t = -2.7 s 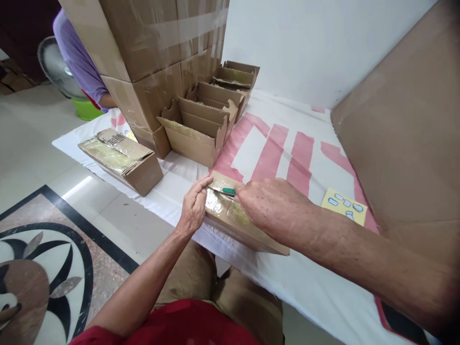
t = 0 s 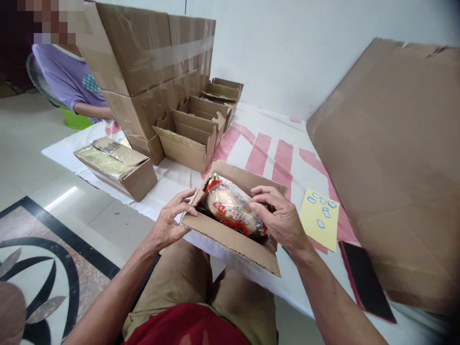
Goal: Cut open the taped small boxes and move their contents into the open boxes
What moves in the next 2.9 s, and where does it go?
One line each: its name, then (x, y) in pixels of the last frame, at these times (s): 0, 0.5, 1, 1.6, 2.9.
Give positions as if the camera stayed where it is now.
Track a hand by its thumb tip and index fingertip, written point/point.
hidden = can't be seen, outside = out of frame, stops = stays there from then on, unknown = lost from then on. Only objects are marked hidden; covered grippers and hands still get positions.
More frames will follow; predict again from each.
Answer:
green utility knife: (286, 245) (308, 269) stops
small taped cardboard box: (234, 220) (238, 216) (239, 210) stops
clear and red rice cracker packet: (234, 206) (312, 170) (302, 191) (285, 226) (204, 121)
left hand: (196, 220)/(197, 217) (192, 217)/(200, 211) (220, 279)/(208, 187) (235, 213)/(211, 168) (177, 142)/(171, 139)
right hand: (251, 202)/(249, 206) (355, 184)/(357, 190) unknown

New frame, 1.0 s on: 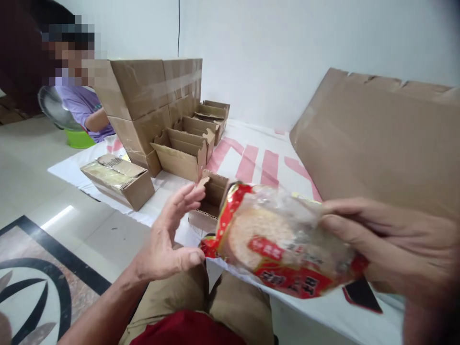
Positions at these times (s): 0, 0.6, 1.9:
clear and red rice cracker packet: (265, 186) (249, 210) (192, 138)
left hand: (200, 246)/(193, 186) (212, 202)/(198, 173) (171, 155)/(167, 153)

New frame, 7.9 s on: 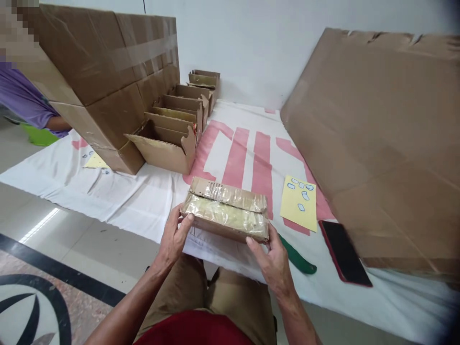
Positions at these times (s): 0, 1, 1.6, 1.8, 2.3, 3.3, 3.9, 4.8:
green utility knife: (295, 256) (280, 241) (285, 227) (239, 206) (214, 200) (210, 199) (244, 206) (221, 204)
small taped cardboard box with printed flap: (226, 211) (222, 207) (224, 208) (219, 207) (212, 209) (210, 209) (219, 207) (216, 209)
left hand: (192, 213)/(191, 205) (186, 193)/(181, 183) (189, 195)/(188, 181) (187, 195)/(187, 181) (186, 195)/(194, 186) (186, 197)/(193, 185) (185, 199)/(190, 186) (186, 201)/(191, 186)
right hand: (249, 234)/(257, 218) (280, 243)/(278, 236) (280, 230)/(274, 227) (240, 207)/(237, 203) (221, 203)/(225, 203) (224, 201)/(223, 204) (267, 212)/(258, 216) (242, 207)/(236, 212)

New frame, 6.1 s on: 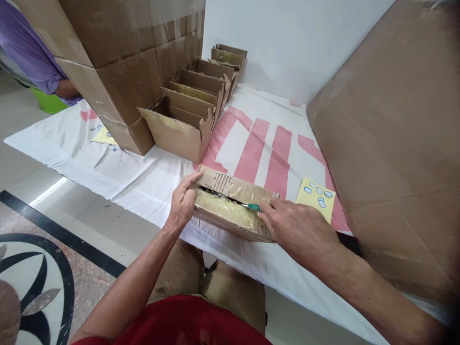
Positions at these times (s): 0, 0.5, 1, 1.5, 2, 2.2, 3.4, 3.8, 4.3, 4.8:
green utility knife: (254, 208) (300, 247) (295, 254) stops
small taped cardboard box with printed flap: (231, 203) (237, 211) (234, 211) (235, 211) (234, 211) (233, 205) (228, 211) (227, 210) (231, 211) (235, 209)
red snack packet: hidden hidden hidden hidden hidden hidden (216, 204) (217, 202) (252, 184) (258, 170)
left hand: (194, 191)/(202, 175) (196, 196)/(195, 182) (199, 204)/(193, 190) (197, 207)/(197, 189) (197, 205)/(203, 191) (197, 205)/(202, 187) (194, 214)/(199, 209) (193, 212)/(197, 207) (185, 203)/(195, 198) (215, 144)/(230, 153)
right hand: (270, 212)/(266, 216) (301, 249)/(297, 240) (283, 245)/(279, 232) (274, 245)/(266, 237) (255, 224)/(257, 217) (248, 215)/(256, 211) (233, 204)/(225, 202) (228, 209)/(220, 200) (262, 179)/(254, 180) (279, 174)/(253, 165)

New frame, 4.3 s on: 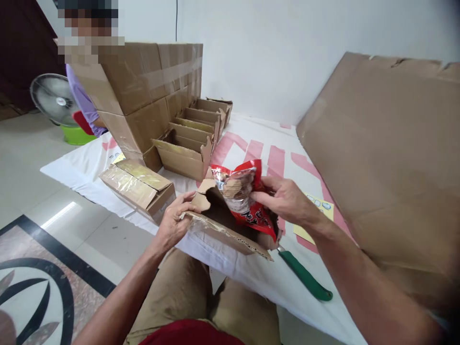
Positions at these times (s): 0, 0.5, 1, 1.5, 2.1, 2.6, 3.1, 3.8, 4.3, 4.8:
small taped cardboard box: (183, 153) (183, 153) (183, 153) (183, 153) (183, 153) (183, 153) (183, 153) (193, 137) (205, 127) (191, 137)
small taped cardboard box with printed flap: (230, 222) (233, 220) (233, 220) (233, 220) (233, 220) (233, 220) (233, 220) (233, 220) (233, 220) (211, 184)
red snack packet: (244, 196) (241, 183) (272, 160) (330, 87) (248, 158) (179, 161) (181, 172) (190, 162) (204, 150) (200, 147)
left hand: (190, 216)/(199, 212) (209, 167)/(223, 172) (235, 172)/(225, 140) (260, 100)/(254, 53) (216, 171)/(214, 147) (162, 166)/(161, 160) (174, 164)/(170, 165) (189, 169)/(186, 165) (203, 151)/(199, 150) (212, 173)/(207, 182)
right hand: (252, 192)/(247, 194) (255, 185)/(240, 180) (307, 175)/(291, 158) (352, 123)/(352, 103) (260, 165)/(268, 152) (189, 171)/(188, 165) (190, 173)/(196, 177) (195, 175)/(193, 173) (227, 155)/(223, 159) unknown

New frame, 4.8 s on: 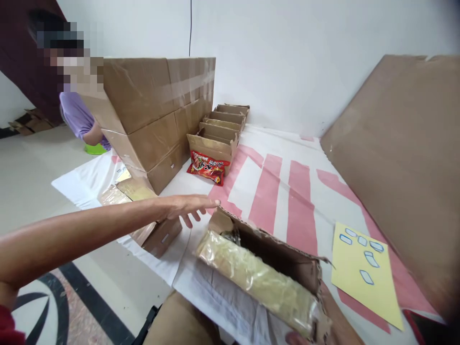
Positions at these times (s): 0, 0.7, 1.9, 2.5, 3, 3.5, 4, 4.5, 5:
green utility knife: (341, 338) (341, 338) (341, 338) (319, 319) (336, 308) (238, 238) (228, 235) (242, 234) (235, 240)
small taped cardboard box with printed flap: (219, 214) (200, 174) (190, 175) stops
small taped cardboard box: (144, 218) (144, 218) (215, 253) (233, 260) (238, 262) (230, 263) (222, 259) (228, 260) (225, 257)
left hand: (221, 201)/(214, 209) (186, 152)/(181, 155) (168, 245)/(174, 239) (189, 230)/(191, 219) (192, 223)/(200, 214) (195, 226)/(203, 217) (194, 229)/(203, 218) stops

